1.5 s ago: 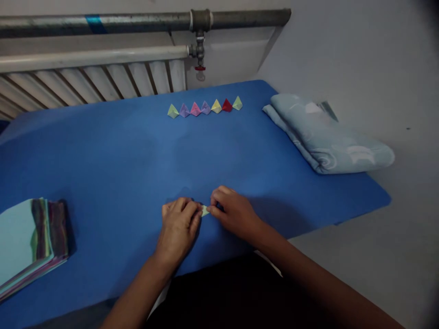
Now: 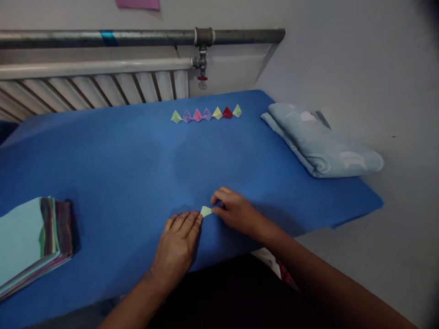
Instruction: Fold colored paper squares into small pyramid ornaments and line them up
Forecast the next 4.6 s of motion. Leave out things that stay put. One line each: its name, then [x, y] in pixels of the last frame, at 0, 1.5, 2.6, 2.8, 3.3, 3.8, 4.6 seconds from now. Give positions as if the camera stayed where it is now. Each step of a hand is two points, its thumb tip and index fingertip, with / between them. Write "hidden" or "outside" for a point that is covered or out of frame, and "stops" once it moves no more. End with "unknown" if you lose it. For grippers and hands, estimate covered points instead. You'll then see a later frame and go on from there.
light green folded paper ornament: [206, 211] [216, 159] [190, 152] stops
left hand: [192, 229]/[204, 216] [199, 154]/[200, 153] [188, 147]/[189, 155] [191, 146]/[190, 154] [189, 146]/[189, 155] [185, 141]/[189, 148] [186, 147]/[185, 153]
right hand: [215, 207]/[211, 207] [218, 165]/[221, 167] [190, 155]/[190, 151] [191, 155]/[192, 157] [188, 156]/[194, 159] [192, 155]/[198, 160] [196, 150]/[194, 151]

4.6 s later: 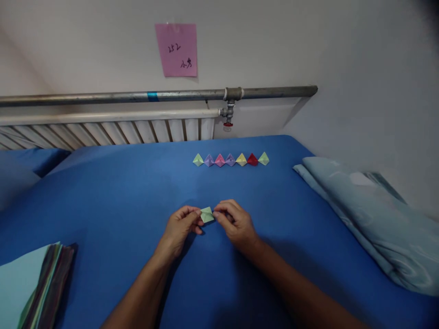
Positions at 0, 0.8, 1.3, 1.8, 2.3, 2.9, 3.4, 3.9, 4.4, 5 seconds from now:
light green folded paper ornament: [207, 215] [207, 222] stops
left hand: [204, 209]/[202, 213] [208, 223]/[210, 220] [204, 220]/[206, 223] [201, 218]/[203, 222] [201, 217]/[202, 220] [194, 215]/[199, 216] [200, 219]/[205, 221] stops
right hand: [214, 213]/[212, 213] [211, 219]/[207, 222] [209, 221]/[205, 223] [208, 221]/[205, 224] [208, 221]/[205, 224] [208, 220]/[208, 225] [209, 222]/[208, 225] [210, 222]/[210, 226] [218, 221]/[217, 225] [218, 217]/[218, 218]

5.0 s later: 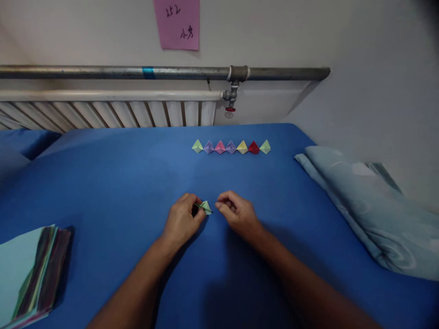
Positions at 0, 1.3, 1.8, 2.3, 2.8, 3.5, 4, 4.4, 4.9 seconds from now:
right hand: [218, 203]/[217, 204] [206, 204]/[206, 207] [206, 202]/[207, 207] [206, 202]/[206, 208] [209, 218]/[207, 214] [214, 210]/[210, 213] [211, 214]/[209, 205] [212, 209]/[211, 212] [211, 211]/[211, 215]

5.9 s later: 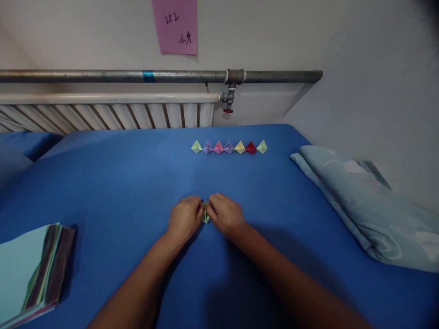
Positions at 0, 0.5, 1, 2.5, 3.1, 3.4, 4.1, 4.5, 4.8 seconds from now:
purple folded paper ornament: [229, 147] [229, 147] [229, 147] [229, 147] [229, 147] [230, 145] [231, 187] stops
left hand: [199, 204]/[201, 210] [201, 204]/[201, 208] [201, 204]/[202, 210] [194, 202]/[200, 203] stops
right hand: [209, 204]/[210, 207] [211, 203]/[210, 208] [209, 204]/[210, 209] [232, 169]/[230, 170] [234, 148]/[232, 148] [231, 147]/[229, 147] [236, 190]/[234, 190] [212, 219]/[208, 216] [209, 220]/[206, 221]

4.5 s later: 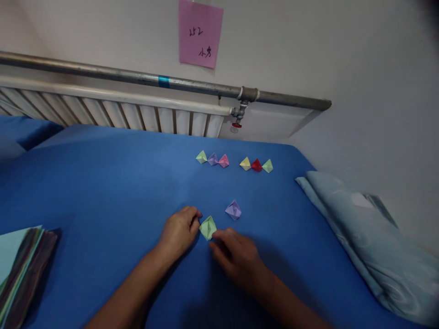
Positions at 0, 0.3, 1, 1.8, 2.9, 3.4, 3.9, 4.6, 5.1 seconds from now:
light green folded paper ornament: [208, 228] [208, 227] [208, 228] [207, 226] [236, 162] stops
left hand: [195, 218]/[201, 218] [195, 217]/[201, 218] [205, 218]/[206, 221] [203, 216]/[206, 215] stops
right hand: [215, 243]/[211, 240] [211, 244]/[207, 244] [212, 218]/[210, 223] [209, 239]/[208, 241] [240, 165]/[237, 168] [239, 164]/[236, 168] [238, 164]/[236, 163] [255, 212]/[251, 217] [244, 216]/[241, 215]

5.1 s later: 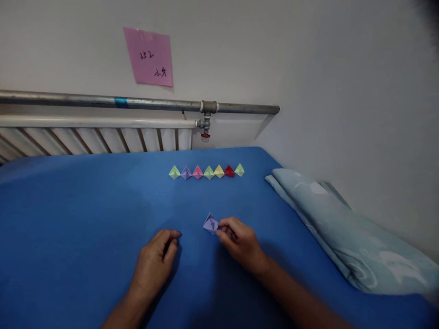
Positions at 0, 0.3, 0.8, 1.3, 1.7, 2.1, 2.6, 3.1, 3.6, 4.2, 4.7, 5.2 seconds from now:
purple folded paper ornament: [211, 224] [211, 223] [211, 223] [246, 194] [257, 170] [253, 170] stops
right hand: [220, 230]/[217, 230] [216, 231]/[212, 231] [217, 230]/[215, 233] [251, 198]/[248, 201] [261, 173]/[257, 175] [256, 173]/[252, 174] [257, 174]/[253, 170] [256, 174]/[252, 171] [256, 173]/[252, 171] [263, 182]/[258, 179] [258, 217]/[252, 217] [214, 246]/[206, 248]

